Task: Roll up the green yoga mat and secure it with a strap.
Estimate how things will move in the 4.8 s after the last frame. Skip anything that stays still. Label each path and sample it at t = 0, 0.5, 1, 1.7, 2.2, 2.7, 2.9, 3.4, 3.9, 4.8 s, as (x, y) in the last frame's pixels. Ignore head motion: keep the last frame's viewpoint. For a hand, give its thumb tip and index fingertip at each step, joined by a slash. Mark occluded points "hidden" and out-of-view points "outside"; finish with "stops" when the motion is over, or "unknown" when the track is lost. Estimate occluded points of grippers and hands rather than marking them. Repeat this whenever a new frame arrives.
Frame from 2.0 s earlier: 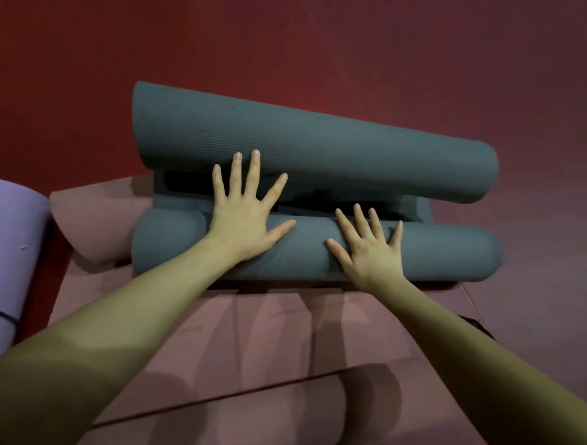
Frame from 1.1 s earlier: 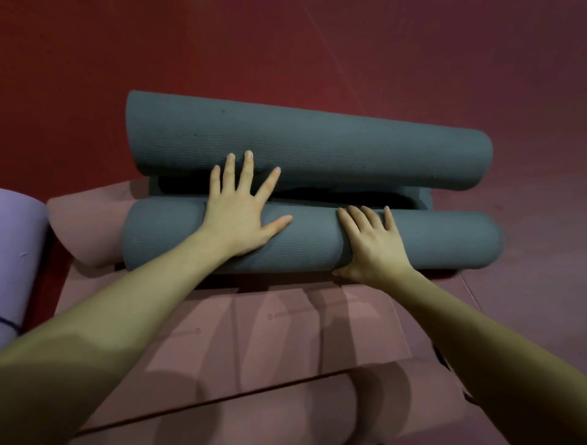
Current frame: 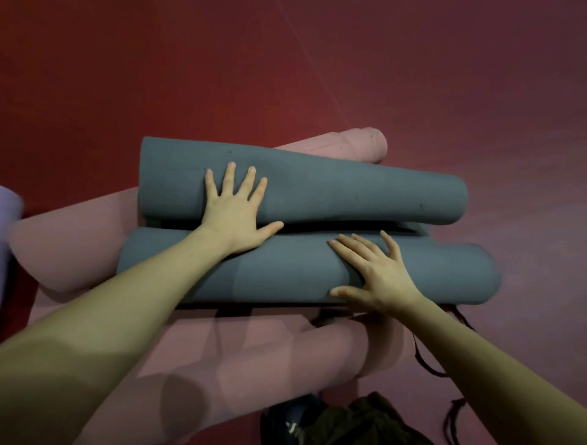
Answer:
green yoga mat: (310, 240) (310, 223) (307, 190) (301, 157) (295, 151) (324, 190) (333, 220) (332, 200) (334, 186) (333, 166)
left hand: (283, 220)/(263, 173) (283, 194)/(264, 150) (294, 174)/(289, 142) (275, 186)/(277, 128) (255, 194)/(280, 121) (273, 229)/(302, 159) (287, 260)/(318, 192) (319, 199)/(314, 151) (315, 174)/(304, 151) (288, 187)/(325, 114)
right hand: (328, 288)/(331, 241) (337, 242)/(341, 221) (339, 173)/(354, 146) (312, 152)/(321, 131) (299, 214)/(312, 148) (324, 251)/(338, 188) (336, 281)/(350, 220) (344, 189)/(355, 162) (344, 168)/(354, 144) (325, 210)/(345, 146)

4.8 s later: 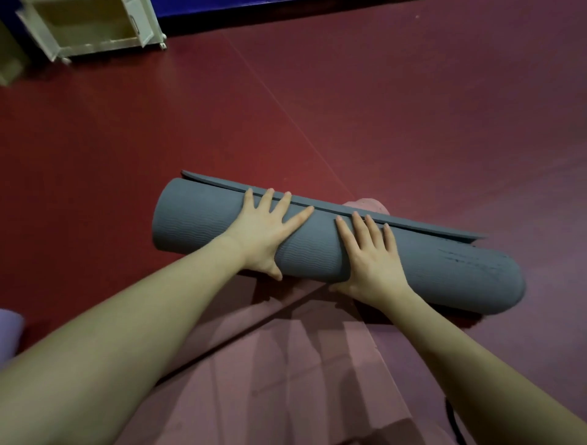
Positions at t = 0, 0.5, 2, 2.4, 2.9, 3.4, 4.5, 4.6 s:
green yoga mat: (330, 246) (270, 286) (222, 308) (235, 302) (225, 315) (234, 322) (259, 312) (245, 313)
black loop strap: (452, 418) (452, 418) (452, 418) (452, 418) (452, 418) (452, 418) (459, 346) (490, 311)
left hand: (286, 275)/(313, 198) (235, 335)/(240, 242) (201, 357)/(217, 257) (220, 351)/(232, 253) (303, 348)/(315, 250) (330, 348)/(336, 255) (370, 327)/(388, 228) (372, 321)/(394, 199)
right hand: (330, 293)/(340, 222) (295, 338)/(281, 251) (279, 350)/(270, 263) (318, 351)/(310, 264) (339, 350)/(332, 269) (434, 365)/(441, 344) (486, 330)/(475, 311) (482, 297)/(468, 277)

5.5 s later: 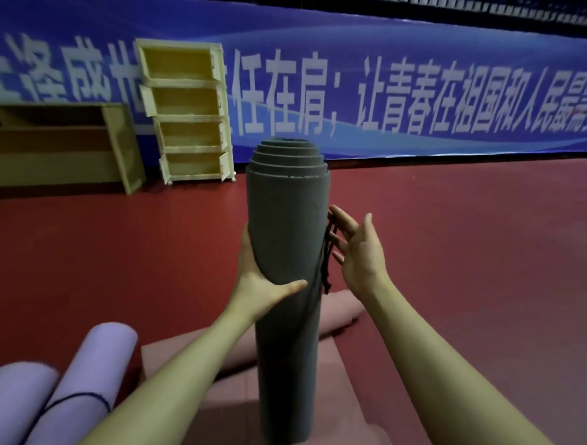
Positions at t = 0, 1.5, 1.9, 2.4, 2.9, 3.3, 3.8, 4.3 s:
green yoga mat: (288, 298) (296, 313) (298, 317) (300, 315) (299, 315) (295, 311) stops
black loop strap: (328, 252) (332, 183) (333, 242) (296, 226) (297, 232) (297, 228) (291, 217) (279, 218)
left hand: (308, 283)/(253, 220) (303, 224)/(287, 202) (303, 227)/(288, 201) (307, 226)/(289, 204) (263, 192)/(270, 178) (252, 191)/(262, 184) (239, 176)/(246, 177) (224, 204)/(242, 210)
right hand: (363, 215)/(326, 210) (333, 212)/(323, 199) (327, 211)/(320, 200) (306, 200)/(307, 180) (340, 210)/(340, 193) (347, 211)/(345, 218) (345, 185)/(341, 196) (338, 209)/(336, 210)

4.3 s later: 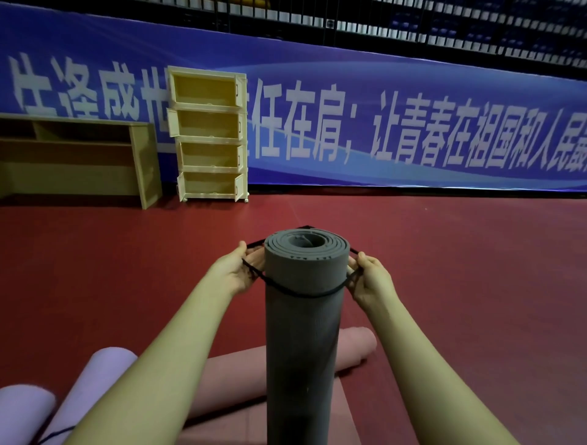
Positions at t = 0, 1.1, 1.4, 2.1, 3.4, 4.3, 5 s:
green yoga mat: (303, 344) (303, 344) (303, 344) (303, 344) (285, 316) outside outside
black loop strap: (305, 273) (303, 312) (301, 349) (300, 384) (288, 295) (77, 302) (16, 428)
left hand: (244, 243)/(261, 251) (240, 276)/(255, 282) (247, 316)/(258, 325) (256, 337)/(266, 342) (296, 324)/(266, 284) (61, 369)/(27, 293) outside
right hand: (358, 255)/(356, 257) (365, 299)/(367, 303) (356, 339)/(356, 343) (331, 356)/(329, 361) (337, 308)/(312, 306) (77, 337)/(70, 298) (21, 424)/(9, 408)

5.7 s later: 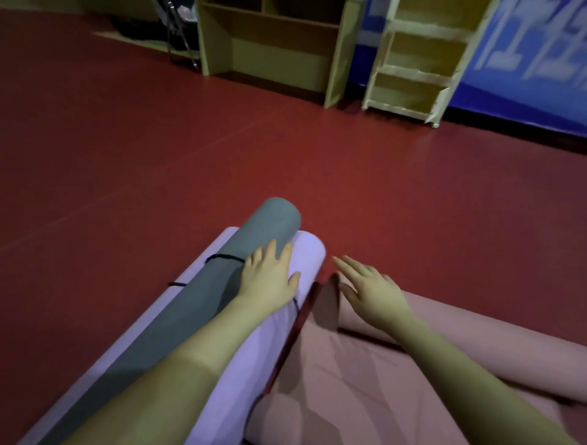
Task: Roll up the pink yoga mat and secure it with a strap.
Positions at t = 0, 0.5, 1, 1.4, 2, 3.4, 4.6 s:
pink yoga mat: (404, 381) (404, 381) (404, 381) (404, 381) (408, 398) (404, 395) (407, 385)
left hand: (298, 266)/(287, 232) (546, 290)/(521, 249) (487, 361)/(476, 332) (456, 434)/(431, 403) outside outside outside
right hand: (340, 280)/(333, 251) outside/(586, 300) (560, 424)/(528, 394) outside/(471, 434) outside outside outside

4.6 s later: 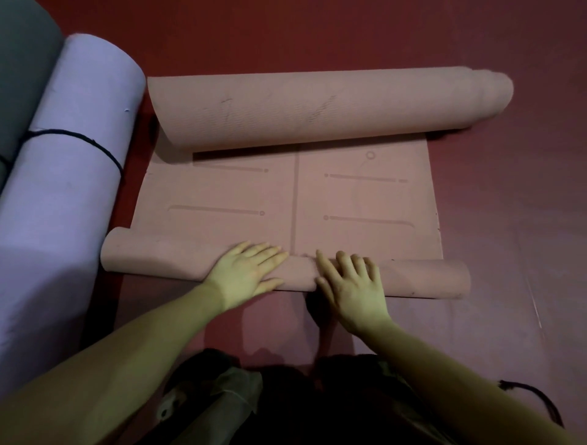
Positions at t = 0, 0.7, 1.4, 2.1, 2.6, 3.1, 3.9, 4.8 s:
pink yoga mat: (295, 188) (299, 170) (297, 163) (298, 151) (316, 167) (330, 191) (332, 148) (332, 119)
left hand: (279, 277)/(279, 252) (286, 228)/(277, 214) (282, 204)/(274, 192) (273, 212)/(283, 170) (308, 224)/(304, 198) (312, 244)/(305, 219) (317, 142)/(304, 107) (313, 166)/(308, 137)
right hand: (322, 274)/(324, 252) (318, 247)/(320, 227) (309, 227)/(316, 201) (308, 222)/(311, 176) (336, 222)/(335, 195) (346, 248)/(354, 215) (344, 177)/(351, 170) (331, 171)/(349, 130)

